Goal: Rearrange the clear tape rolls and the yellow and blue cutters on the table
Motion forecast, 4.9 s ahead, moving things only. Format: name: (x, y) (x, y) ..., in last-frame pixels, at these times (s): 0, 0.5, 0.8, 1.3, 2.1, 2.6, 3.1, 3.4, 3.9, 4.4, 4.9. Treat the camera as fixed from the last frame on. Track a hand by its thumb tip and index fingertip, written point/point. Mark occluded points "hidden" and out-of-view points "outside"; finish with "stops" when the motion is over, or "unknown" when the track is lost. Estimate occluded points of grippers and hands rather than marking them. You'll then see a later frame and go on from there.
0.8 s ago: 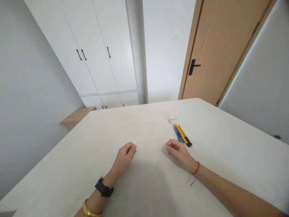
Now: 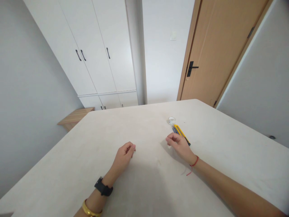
yellow cutter: (181, 133) (181, 133) (181, 133) (181, 133) (181, 133) (181, 133) (157, 137) (119, 149) (115, 160) stops
blue cutter: (175, 130) (175, 130) (175, 130) (175, 130) (175, 130) (175, 130) (155, 144) (111, 159) (106, 168) stops
clear tape roll: (172, 120) (172, 120) (172, 120) (172, 120) (117, 133) (121, 138) (116, 135) (116, 136) (116, 136) (119, 131) (121, 131)
clear tape roll: (172, 121) (172, 121) (172, 121) (172, 121) (117, 135) (121, 139) (116, 137) (116, 138) (116, 138) (116, 136) (115, 134)
clear tape roll: (171, 123) (171, 123) (171, 123) (171, 123) (117, 137) (120, 141) (115, 140) stops
left hand: (135, 145)/(134, 152) (131, 143)/(130, 145) (128, 141)/(126, 142) (129, 142)/(127, 144) (122, 142)/(113, 131) (122, 141)/(121, 133) (119, 138)/(116, 131) (112, 135)/(113, 130) (113, 139)/(113, 133) (118, 135)/(120, 126) (117, 137)/(113, 123)
right hand: (166, 139)/(168, 143) (167, 140)/(172, 141) (166, 142)/(172, 143) (170, 118)/(172, 115) (116, 138)/(116, 130) (133, 138)/(134, 126) (159, 147)/(156, 136) (117, 162)/(121, 146) (128, 147)/(134, 134) (175, 134)/(174, 128) (175, 136)/(173, 130)

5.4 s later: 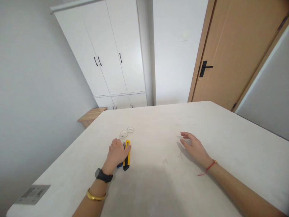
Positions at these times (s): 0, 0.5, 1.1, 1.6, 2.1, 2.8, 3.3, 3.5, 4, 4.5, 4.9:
yellow cutter: (127, 155) (127, 155) (127, 155) (127, 155) (127, 155) (127, 155) (127, 155) (127, 155) (127, 155) (145, 163) (154, 163)
blue cutter: (121, 163) (121, 163) (121, 163) (121, 163) (121, 163) (121, 163) (121, 163) (121, 163) (121, 163) (140, 165) (149, 164)
clear tape roll: (131, 130) (131, 130) (131, 130) (131, 130) (131, 130) (131, 130) (129, 130) (132, 132) (157, 139) (164, 146) (167, 145)
clear tape roll: (124, 134) (124, 134) (124, 134) (124, 134) (124, 134) (124, 134) (124, 134) (124, 134) (123, 133) (149, 136) (158, 136)
clear tape roll: (124, 136) (124, 136) (124, 136) (124, 136) (124, 136) (124, 136) (124, 136) (124, 136) (123, 135) (149, 139) (158, 140)
left hand: (128, 145)/(121, 140) (128, 147)/(123, 140) (131, 140)/(128, 138) (126, 148)/(122, 145) (126, 136)/(126, 139) (118, 129)/(120, 131) (119, 132)/(121, 133) (121, 132)/(122, 132) (126, 135)/(123, 129) (149, 140)/(150, 133) (157, 141)/(156, 131)
right hand: (182, 139)/(180, 134) (182, 139)/(181, 135) (182, 134)/(182, 138) (182, 135)/(183, 139) (183, 134)/(184, 138) (159, 132)/(158, 134) (127, 133)/(128, 126) (131, 133)/(131, 130) (158, 140)/(155, 138) (164, 151)/(160, 143) (167, 150)/(165, 139)

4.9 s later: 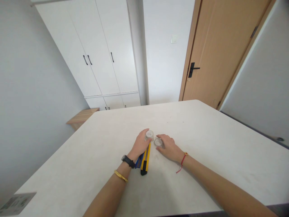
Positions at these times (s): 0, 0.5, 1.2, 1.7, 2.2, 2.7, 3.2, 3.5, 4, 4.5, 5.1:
clear tape roll: (149, 134) (155, 136) (155, 136) (155, 136) (155, 136) (155, 135) (168, 132) (166, 132) stops
left hand: (149, 138)/(148, 130) (155, 138)/(154, 129) (127, 135)/(127, 135) (126, 136)/(125, 136) stops
right hand: (158, 147)/(156, 137) (162, 144)/(160, 131) (169, 135)/(167, 133) (171, 138)/(166, 132) (164, 138)/(161, 132) (154, 140)/(154, 132) (167, 135)/(166, 130) (166, 136)/(164, 130) (166, 137)/(165, 130) (166, 137)/(165, 129) (157, 148)/(155, 137)

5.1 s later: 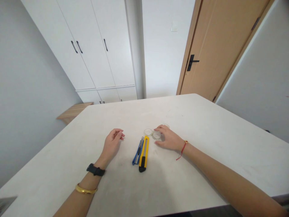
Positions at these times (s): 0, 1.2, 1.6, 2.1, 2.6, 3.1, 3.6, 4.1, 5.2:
clear tape roll: (157, 135) (166, 125) stops
clear tape roll: (148, 132) (148, 132) (148, 132) (148, 132) (148, 132) (148, 132) (149, 131) (158, 139) (163, 126)
right hand: (156, 142)/(154, 131) (164, 128)/(163, 123) (165, 129)/(163, 123) (164, 129)/(163, 123) (165, 129)/(163, 123) (165, 130)/(164, 123) (150, 136)/(145, 129) (156, 146)/(157, 136) (163, 131)/(159, 124)

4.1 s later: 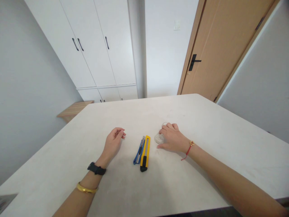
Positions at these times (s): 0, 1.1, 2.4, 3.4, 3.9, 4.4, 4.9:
clear tape roll: (159, 139) (164, 126) (167, 124) stops
left hand: (123, 130)/(124, 131) (123, 130)/(124, 131) (124, 131)/(124, 131) (124, 130)/(124, 131) (124, 131)/(124, 131) (127, 133)/(128, 133) (143, 149)/(141, 145)
right hand: (158, 146)/(159, 135) (165, 131)/(160, 124) (168, 127)/(163, 122) (167, 128)/(163, 122) (167, 129)/(164, 120) (155, 144)/(153, 133) (154, 171)/(149, 153)

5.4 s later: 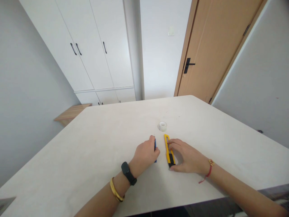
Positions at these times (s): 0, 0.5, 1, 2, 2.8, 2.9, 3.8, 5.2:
yellow cutter: (169, 151) (173, 147) (172, 147) (172, 147) (173, 147) (173, 147) (173, 147) (179, 131)
blue cutter: (155, 148) (166, 141) (166, 148) (167, 149) (167, 149) (167, 149) (167, 149) (179, 141)
clear tape roll: (163, 126) (163, 126) (163, 126) (163, 126) (163, 126) (163, 126) (170, 116) (172, 113)
clear tape roll: (163, 128) (163, 128) (163, 128) (163, 128) (163, 128) (163, 128) (170, 117) (171, 114)
clear tape roll: (163, 124) (163, 124) (163, 124) (163, 124) (163, 124) (163, 124) (170, 114) (172, 111)
left hand: (156, 147)/(155, 143) (169, 143)/(165, 141) (170, 158)/(167, 141) (172, 162)/(169, 144) (142, 138)/(142, 133) (136, 135)/(136, 133) (131, 135)/(132, 136) (132, 138)/(133, 137)
right hand: (172, 171)/(168, 152) (178, 164)/(170, 146) (177, 165)/(169, 142) (177, 163)/(169, 142) (168, 130)/(169, 123) (165, 130)/(166, 122) (169, 119)/(169, 113) (178, 148)/(172, 138)

